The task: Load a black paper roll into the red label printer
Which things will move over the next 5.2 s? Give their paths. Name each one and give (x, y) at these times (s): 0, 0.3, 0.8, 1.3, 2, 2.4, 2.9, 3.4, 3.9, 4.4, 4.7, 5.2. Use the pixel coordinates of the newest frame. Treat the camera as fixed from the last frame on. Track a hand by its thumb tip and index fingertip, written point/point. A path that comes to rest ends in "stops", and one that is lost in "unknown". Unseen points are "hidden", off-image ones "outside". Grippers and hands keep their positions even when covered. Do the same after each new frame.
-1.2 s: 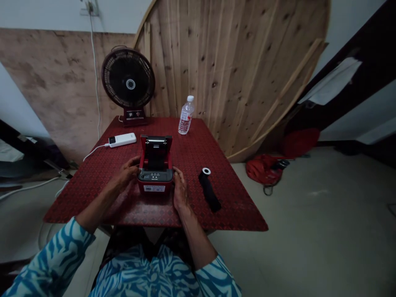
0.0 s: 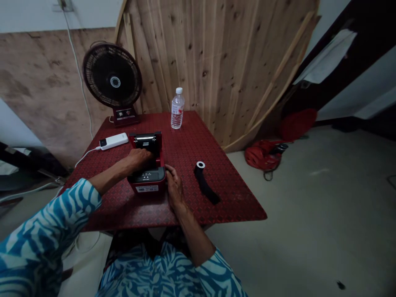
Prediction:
black paper roll with white core: hidden (150, 157) (149, 171) (166, 187) (190, 142) (172, 149) (171, 152) stops
black paper roll with white core: (199, 168) (199, 168) (199, 168) (199, 168) (199, 168) (199, 168) (199, 168) (189, 170) (155, 181) (148, 179) (142, 166) hidden
left hand: (150, 165)/(149, 164) (147, 163)/(151, 156) (152, 180)/(152, 168) (164, 196)/(167, 184) (144, 197)/(149, 191) (136, 205)/(143, 199) (138, 207)/(144, 202) (148, 203)/(154, 198) (149, 189)/(154, 175) (143, 189)/(145, 177) (139, 174)/(139, 164) (144, 163)/(149, 161)
right hand: (166, 171)/(164, 165) (167, 170)/(164, 164) (210, 208)/(210, 197) unknown

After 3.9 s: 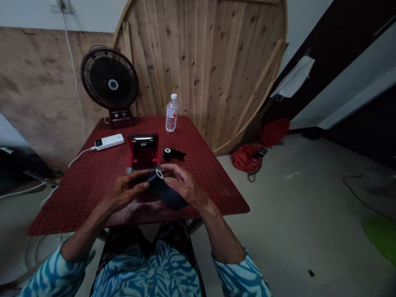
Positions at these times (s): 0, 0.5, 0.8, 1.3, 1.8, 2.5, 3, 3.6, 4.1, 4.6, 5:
red label printer with black lid: (144, 161) (144, 161) (144, 161) (144, 161) (144, 161) (144, 161) (145, 167) stops
black paper roll with white core: (155, 177) (148, 176) (143, 164) hidden hidden hidden hidden hidden hidden hidden hidden
left hand: (151, 184)/(153, 172) (144, 185)/(145, 174) (139, 171)/(139, 162) (142, 162)/(147, 160) (143, 160)/(146, 159) (142, 177)/(143, 177) (142, 182)/(147, 181) (133, 161)/(130, 153) (129, 164)/(128, 157) (130, 170)/(129, 159) (131, 171)/(132, 158)
right hand: (164, 181)/(158, 171) (154, 184)/(149, 184) (166, 184)/(160, 180) (182, 186)/(178, 184) (184, 188)/(179, 185) (173, 169)/(170, 163) (160, 142)/(156, 147) (160, 160)/(158, 154) (163, 163)/(161, 158) (166, 177)/(163, 171) (165, 178)/(162, 172)

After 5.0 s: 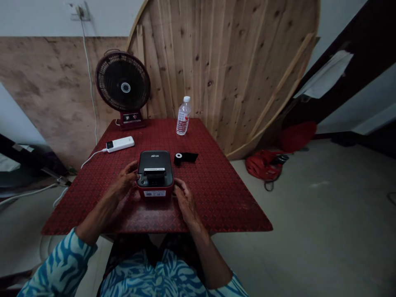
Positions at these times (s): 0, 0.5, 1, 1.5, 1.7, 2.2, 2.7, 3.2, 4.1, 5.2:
black paper roll with white core: (178, 158) (178, 158) (178, 158) (178, 158) (178, 158) (178, 158) (182, 161) (159, 183) (152, 188) hidden
black paper roll with white core: hidden hidden hidden (143, 152) (113, 159) (113, 165) stops
left hand: (140, 177)/(142, 162) (140, 176)/(142, 161) (154, 167)/(157, 168) (140, 159)/(141, 146) (117, 163)/(113, 156) unknown
right hand: (176, 186)/(173, 179) (175, 186)/(172, 178) (175, 186)/(170, 178) (175, 187)/(171, 178) (174, 187)/(170, 179) (179, 161)/(175, 149) (187, 160)/(184, 156) (166, 188)/(163, 174) (159, 206)/(152, 209) (194, 199)/(188, 195)

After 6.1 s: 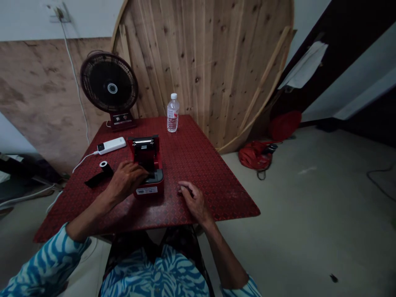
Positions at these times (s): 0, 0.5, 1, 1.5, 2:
left hand: (145, 176)/(149, 177) (146, 184)/(150, 179) (131, 167)/(134, 161) (135, 165)/(132, 154) (131, 174)/(133, 160)
right hand: (182, 187)/(177, 183) (156, 135)/(152, 140) (161, 165)/(155, 156) (161, 165)/(157, 152) (168, 168)/(163, 162)

